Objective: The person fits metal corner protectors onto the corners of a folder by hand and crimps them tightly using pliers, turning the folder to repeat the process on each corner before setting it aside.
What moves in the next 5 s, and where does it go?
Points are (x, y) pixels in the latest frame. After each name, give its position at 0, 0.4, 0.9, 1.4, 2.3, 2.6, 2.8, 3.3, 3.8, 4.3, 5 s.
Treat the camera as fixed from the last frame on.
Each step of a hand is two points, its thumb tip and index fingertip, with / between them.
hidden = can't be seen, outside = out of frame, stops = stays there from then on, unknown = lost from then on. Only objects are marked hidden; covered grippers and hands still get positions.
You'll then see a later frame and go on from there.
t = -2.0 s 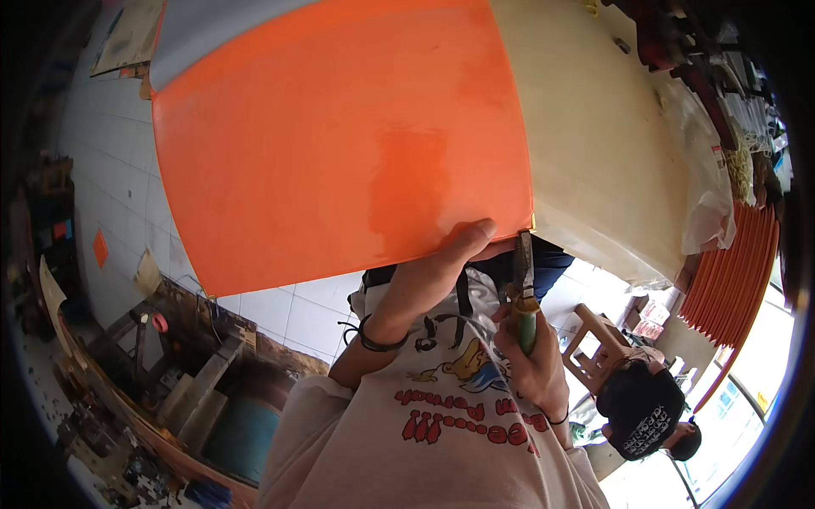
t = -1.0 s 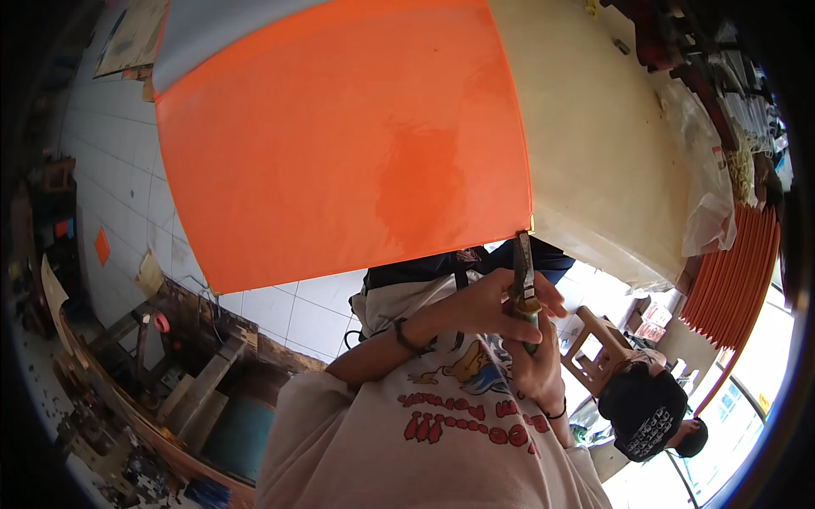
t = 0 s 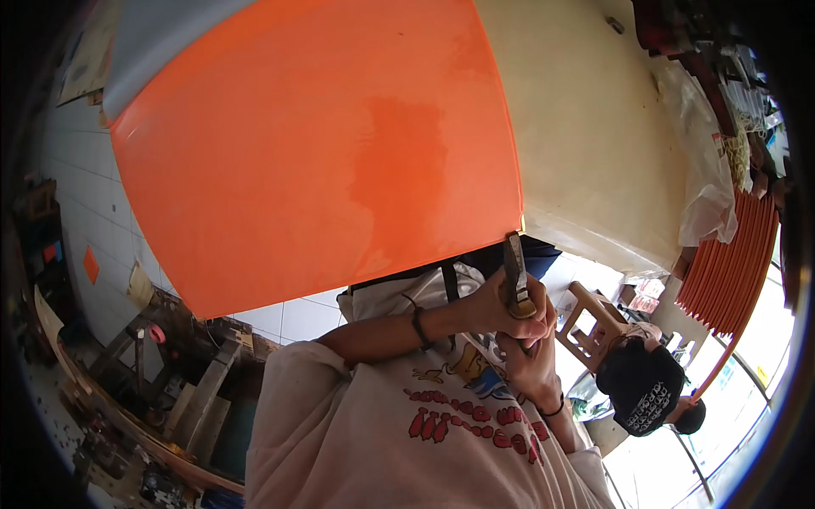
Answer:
orange folder: (316, 146) (316, 146) (315, 130) (321, 130) (319, 128) (319, 129) (318, 131) (319, 132) (325, 136) (325, 136) (316, 115)
left hand: (539, 337)/(530, 324) (532, 339)/(527, 319) (458, 224)/(457, 198) (459, 223)/(485, 203) (458, 224)/(486, 203) (460, 225)/(486, 203) (459, 224)/(485, 203) (459, 224)/(484, 203) (533, 364)/(571, 328) (547, 337)/(537, 331) (504, 264)/(505, 232)
right hand: (499, 332)/(507, 292) (493, 335)/(497, 301) (505, 344)/(501, 315) (517, 343)/(508, 310) (509, 334)/(508, 305) (517, 336)/(509, 306) (517, 334)/(510, 303) (514, 324)/(513, 304) (515, 334)/(520, 296) (509, 334)/(514, 295) (511, 342)/(523, 277)

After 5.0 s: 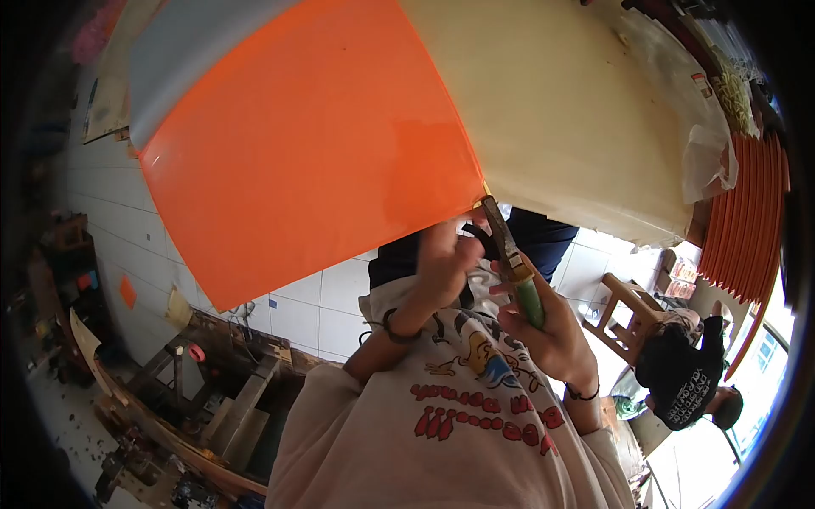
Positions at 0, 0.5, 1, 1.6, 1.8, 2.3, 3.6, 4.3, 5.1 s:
orange folder: (303, 130) (292, 118) (281, 98) (251, 114) (236, 120) (241, 133) outside (285, 109) (308, 98)
pliers with green and yellow handles: (512, 261) (542, 279) (608, 159) (612, 117) (619, 124) stops
left hand: (477, 237)/(484, 209) (458, 196)/(476, 184) (467, 190)/(481, 181) (397, 244)/(381, 213) (375, 270)/(362, 247) (273, 339)/(246, 284) (134, 115)/(193, 177) (221, 274)/(229, 233) (336, 245)/(363, 226)
right hand: (503, 319)/(512, 253) (537, 332)/(541, 270) (616, 203)/(639, 152) (596, 165)/(619, 126) (473, 212)/(445, 163) (359, 126)/(315, 86) (323, 74)/(373, 57) (403, 235)/(383, 218) (464, 199)/(438, 208)

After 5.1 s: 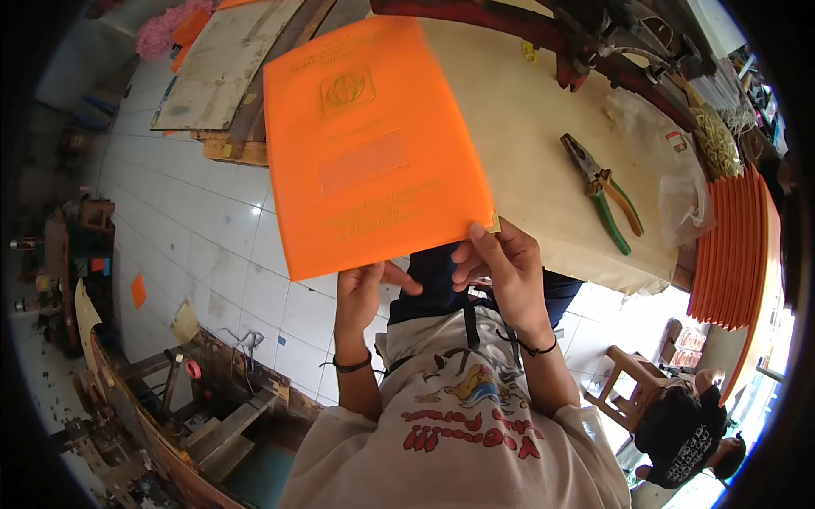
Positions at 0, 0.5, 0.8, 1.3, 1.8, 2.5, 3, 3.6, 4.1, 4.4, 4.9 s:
pliers with green and yellow handles: (597, 182) (597, 182) (595, 182) (560, 264) (511, 294) (513, 285) stops
left hand: (380, 260)/(401, 253) (436, 218)/(474, 222) (443, 221)/(472, 212) (443, 227)/(475, 218) (440, 226)/(467, 218) (442, 228)/(470, 220) (439, 232)/(464, 223) (439, 231)/(464, 221) unknown
right hand: (479, 226)/(461, 236) (537, 237)/(548, 216) (598, 218)/(616, 200) (564, 306)/(537, 308) (501, 343)/(486, 314) (511, 332)/(495, 307) (516, 333)/(499, 305) (507, 337)/(491, 312) (508, 337)/(492, 307) (508, 338)/(492, 306) (504, 318)/(504, 302)

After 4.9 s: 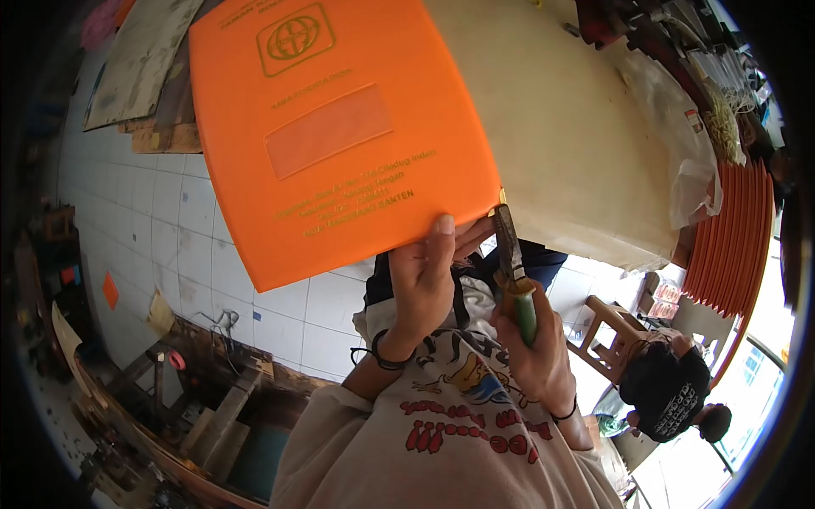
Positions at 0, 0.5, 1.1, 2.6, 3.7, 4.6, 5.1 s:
left hand: (432, 215)/(459, 200) (537, 338)/(561, 286) (535, 315)/(518, 316) (443, 216)/(467, 204) (449, 220)/(471, 205) (470, 262)/(483, 227) (530, 329)/(520, 327)
right hand: (509, 316)/(508, 297) (505, 333)/(506, 299) (502, 323)/(511, 283) (515, 344)/(498, 304) (516, 346)/(492, 317) (501, 319)/(501, 306) (502, 332)/(513, 284)

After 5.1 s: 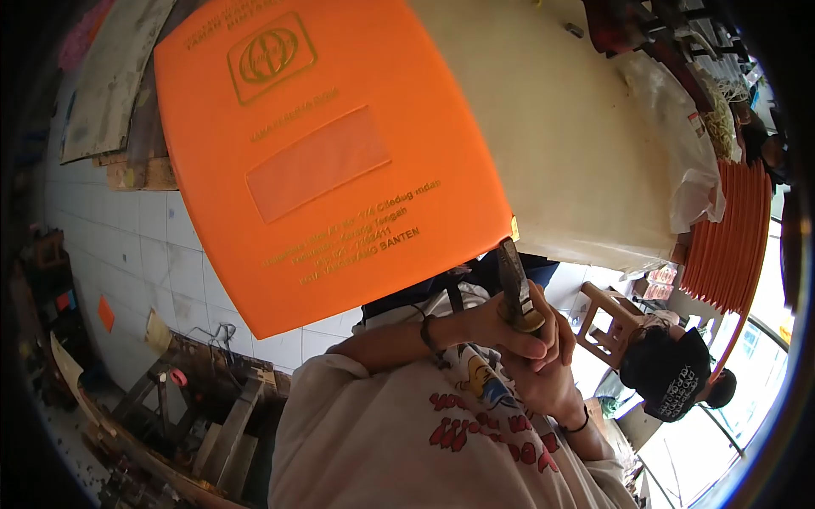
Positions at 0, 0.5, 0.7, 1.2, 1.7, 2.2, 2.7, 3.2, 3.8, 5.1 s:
orange folder: (329, 159) (329, 159) (329, 159) (329, 159) (329, 159) (329, 159) (329, 159) (313, 142) (320, 124) (314, 122)
pliers with green and yellow handles: (522, 309) (517, 302) (515, 299) (512, 300) (508, 301) (511, 306) (538, 307) (626, 188) (614, 157) (610, 153)
left hand: (538, 359)/(527, 352) (541, 343)/(526, 343) (538, 344)/(530, 344) (520, 344)/(530, 316) (523, 344)/(526, 315) (508, 348)/(530, 307) (552, 346)/(557, 303) (497, 247)/(496, 213) (497, 248)/(510, 215) (475, 230)/(501, 177)
right hand: (507, 349)/(516, 301) (501, 339)/(511, 285) (499, 339)/(519, 279) (501, 345)/(499, 318) (503, 349)/(507, 332) (507, 353)/(515, 356) (533, 351)/(527, 333) (618, 225)/(630, 210) (608, 197)/(627, 198) (504, 241)/(524, 200)

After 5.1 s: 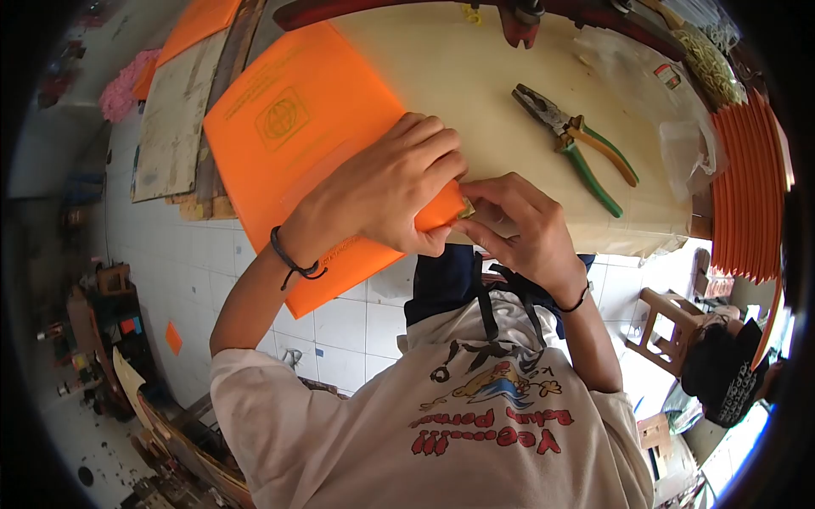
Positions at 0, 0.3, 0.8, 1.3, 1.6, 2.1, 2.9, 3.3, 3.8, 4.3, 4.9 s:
left hand: (439, 223)/(447, 178) (437, 220)/(447, 177) (445, 229)/(444, 176) (438, 219)/(440, 171) (439, 218)/(440, 172) (444, 218)/(444, 171) (442, 214)/(438, 169) (440, 221)/(439, 170) (447, 216)/(433, 153) (444, 205)/(426, 148) (446, 198)/(430, 145)
right hand: (463, 229)/(470, 192) (459, 225)/(463, 181) (462, 229)/(470, 241) (462, 213)/(467, 223) (465, 213)/(473, 226) (469, 190)/(472, 196) (466, 204)/(473, 191) (463, 215)/(474, 179) (460, 168)/(472, 168) (457, 166)/(465, 185) (482, 157)/(474, 156)

